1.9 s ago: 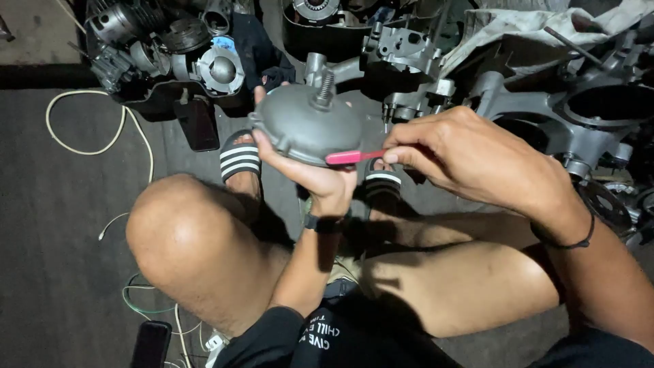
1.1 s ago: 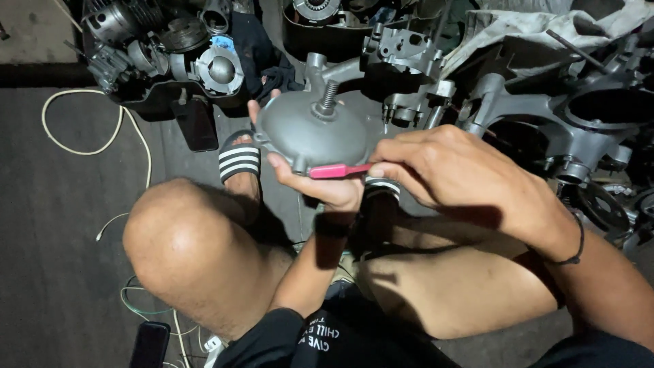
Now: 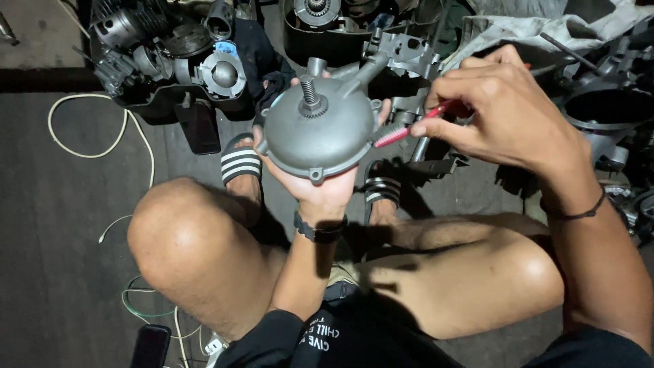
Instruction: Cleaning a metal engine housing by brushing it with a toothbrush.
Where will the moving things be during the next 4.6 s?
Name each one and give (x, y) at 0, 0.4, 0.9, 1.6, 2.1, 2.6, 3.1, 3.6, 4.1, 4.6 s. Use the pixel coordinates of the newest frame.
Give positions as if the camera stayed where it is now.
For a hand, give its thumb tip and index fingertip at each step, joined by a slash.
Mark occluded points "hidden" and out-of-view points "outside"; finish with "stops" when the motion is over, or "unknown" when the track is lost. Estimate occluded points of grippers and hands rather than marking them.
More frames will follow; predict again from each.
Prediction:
round gray metal engine cover: (318, 128) (331, 131) (335, 134) (342, 132) (338, 133) (349, 138) (357, 134) (398, 152) stops
pink toothbrush: (433, 114) (407, 146) (422, 139) (419, 140) (418, 135) (410, 145) (452, 111) (484, 94) (460, 115) (449, 119)
left hand: (258, 123)/(296, 82) (270, 123)/(312, 74) (276, 118)/(318, 67) (278, 120)/(322, 66) (274, 128)/(311, 61) (278, 133)/(318, 58) (295, 124)/(337, 56) (355, 115)/(423, 84) (356, 122)/(406, 111) (350, 123)/(391, 115)
right hand: (418, 131)/(444, 118) (385, 171)/(410, 143) (405, 164)/(432, 136) (397, 169)/(425, 134) (397, 159)/(422, 126) (388, 164)/(417, 136) (428, 138)/(456, 114) (458, 77)/(488, 99) (442, 91)/(472, 112) (427, 100)/(456, 112)

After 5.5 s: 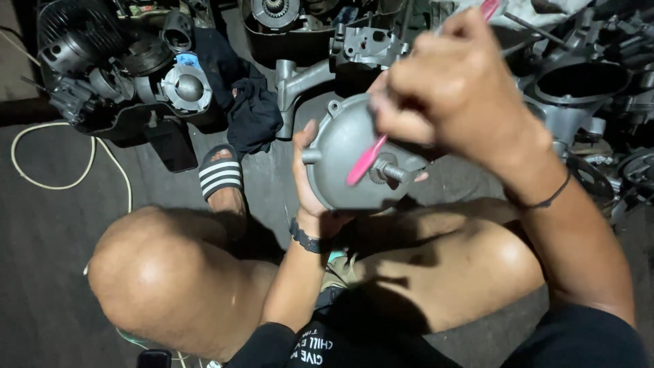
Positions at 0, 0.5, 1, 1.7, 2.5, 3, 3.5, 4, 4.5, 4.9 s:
pink toothbrush: (405, 106) (423, 86) (402, 119) (416, 111) (404, 122) (400, 112) (424, 89) (405, 125) (403, 107) (419, 81)
left hand: (308, 128)/(351, 114) (309, 127)/(375, 92) (309, 131)/(360, 118) (312, 134)/(358, 124) (309, 132)/(364, 111) (306, 133)/(347, 119) (305, 130)/(362, 99) (308, 134)/(351, 122) (310, 132)/(355, 122) (318, 135)/(376, 83)
right hand: (376, 93)/(402, 105) (401, 63)/(432, 81) (379, 103)/(392, 109) (386, 93)/(422, 109) (376, 102)/(385, 110) (373, 100)/(391, 105) (407, 58)/(444, 79) (379, 96)/(404, 114) (380, 75)/(410, 98) (400, 55)/(435, 75)

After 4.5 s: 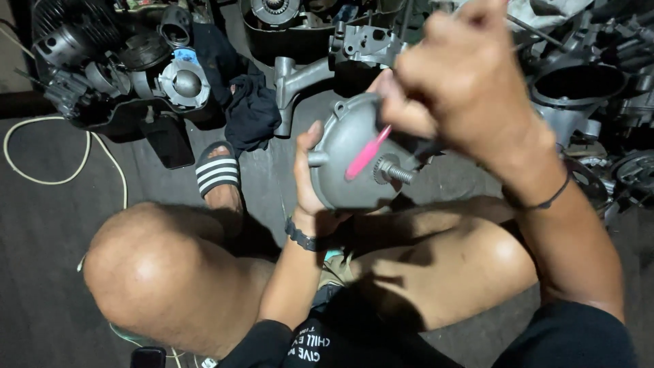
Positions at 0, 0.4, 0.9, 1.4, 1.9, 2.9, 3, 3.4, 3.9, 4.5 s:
round gray metal engine cover: (363, 151) (369, 155) (372, 170) (364, 164) (362, 159) (363, 161) (364, 156) (361, 158) (363, 159) (364, 154)
pink toothbrush: (409, 104) (425, 79) (409, 110) (420, 130) (396, 161) (399, 150) (410, 126) (401, 151) (405, 155) (417, 134)
left hand: (313, 128)/(359, 119) (321, 132)/(380, 80) (339, 131)/(384, 136) (331, 124)/(386, 86) (334, 124)/(386, 82) (322, 122)/(379, 80) (322, 122)/(378, 80) (319, 123)/(376, 81) (324, 130)/(373, 80) (323, 132)/(371, 76)
right hand: (386, 72)/(416, 96) (407, 51)/(442, 73) (388, 75)/(415, 103) (378, 113)/(433, 104) (405, 166)/(417, 162) (406, 156)/(416, 147) (414, 126)/(423, 115) (410, 157)/(410, 150) (421, 157)/(419, 151) (428, 138)/(431, 129)

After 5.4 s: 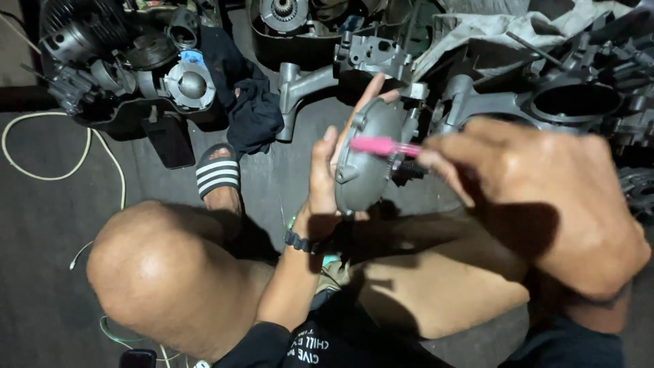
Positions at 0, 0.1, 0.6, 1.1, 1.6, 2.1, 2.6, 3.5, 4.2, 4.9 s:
round gray metal engine cover: (369, 158) (369, 159) (370, 160) (365, 161) (364, 167) (364, 170) (360, 172) (361, 178) (363, 182) (362, 176)
pink toothbrush: (425, 152) (426, 154) (426, 159) (433, 140) (437, 139) (432, 141) (419, 145) (410, 163) (411, 173) (422, 176)
left hand: (333, 138)/(379, 80) (335, 138)/(378, 81) (338, 142)/(380, 82) (329, 161)/(376, 78) (327, 184)/(383, 85) (328, 199)/(364, 78) (323, 206)/(361, 79) (298, 229)/(353, 85) (314, 226)/(351, 87) (316, 227)/(352, 85)
right hand: (440, 156)/(446, 152) (440, 158)/(449, 156) (442, 163)/(445, 159) (451, 151)/(451, 145) (456, 147)/(450, 137) (445, 146)/(445, 136) (438, 153)/(431, 140) (424, 180)/(409, 160) (423, 190)/(418, 172) (439, 195)/(432, 171)

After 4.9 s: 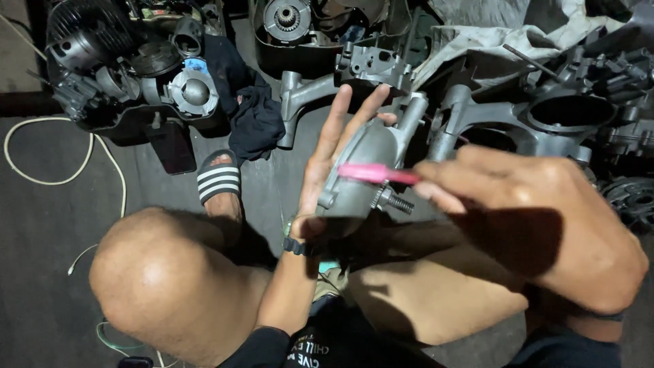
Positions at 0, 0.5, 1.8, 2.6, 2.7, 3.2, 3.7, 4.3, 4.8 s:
round gray metal engine cover: (359, 180) (359, 179) (348, 181) (340, 171) (346, 172) (359, 173) (363, 174) (372, 166) (379, 164)
pink toothbrush: (418, 180) (419, 168) (412, 173) (445, 116) (438, 112) (428, 99) (430, 100) (432, 91) (421, 107)
left hand: (314, 229)/(349, 90) (313, 227)/(351, 90) (301, 217)/(347, 87) (278, 172)/(353, 85) (284, 172)/(361, 87) (298, 173)/(380, 89) (304, 173)/(387, 92) (333, 120)/(393, 99) (363, 128)/(393, 103)
right hand: (435, 198)/(427, 174) (434, 185)/(430, 172) (427, 190)/(415, 168) (448, 124)/(455, 107) (436, 120)/(445, 100) (429, 101)/(444, 96) (433, 104)/(451, 98) (425, 69)/(449, 85) (409, 83)/(430, 104)

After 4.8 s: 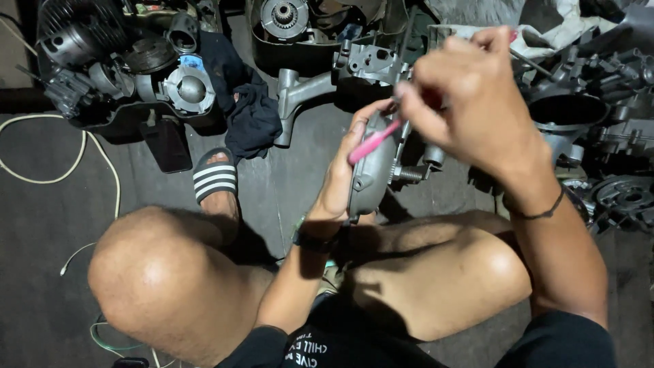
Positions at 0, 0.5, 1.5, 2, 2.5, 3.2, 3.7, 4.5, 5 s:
round gray metal engine cover: (375, 165) (377, 164) (377, 165) (353, 150) (330, 124) (363, 104) (361, 115) (313, 116) (311, 119)
pink toothbrush: (417, 107) (422, 93) (421, 104) (426, 95) (366, 142) (408, 127) (417, 140) (426, 100) (388, 138)
left hand: (359, 128)/(388, 104) (364, 130)/(388, 108) (362, 131)/(390, 104) (323, 114)/(354, 92) (297, 131)/(302, 100) (300, 112)/(332, 97) (283, 123)/(339, 98) (268, 126)/(283, 100) (249, 128)/(266, 125)
right hand: (405, 84)/(426, 105) (412, 74)/(432, 90) (406, 79)/(430, 93) (402, 125)/(418, 90) (345, 165)/(351, 116) (395, 99)/(375, 77) (390, 111)/(379, 94) (419, 108)/(411, 100) (394, 151)/(382, 137)

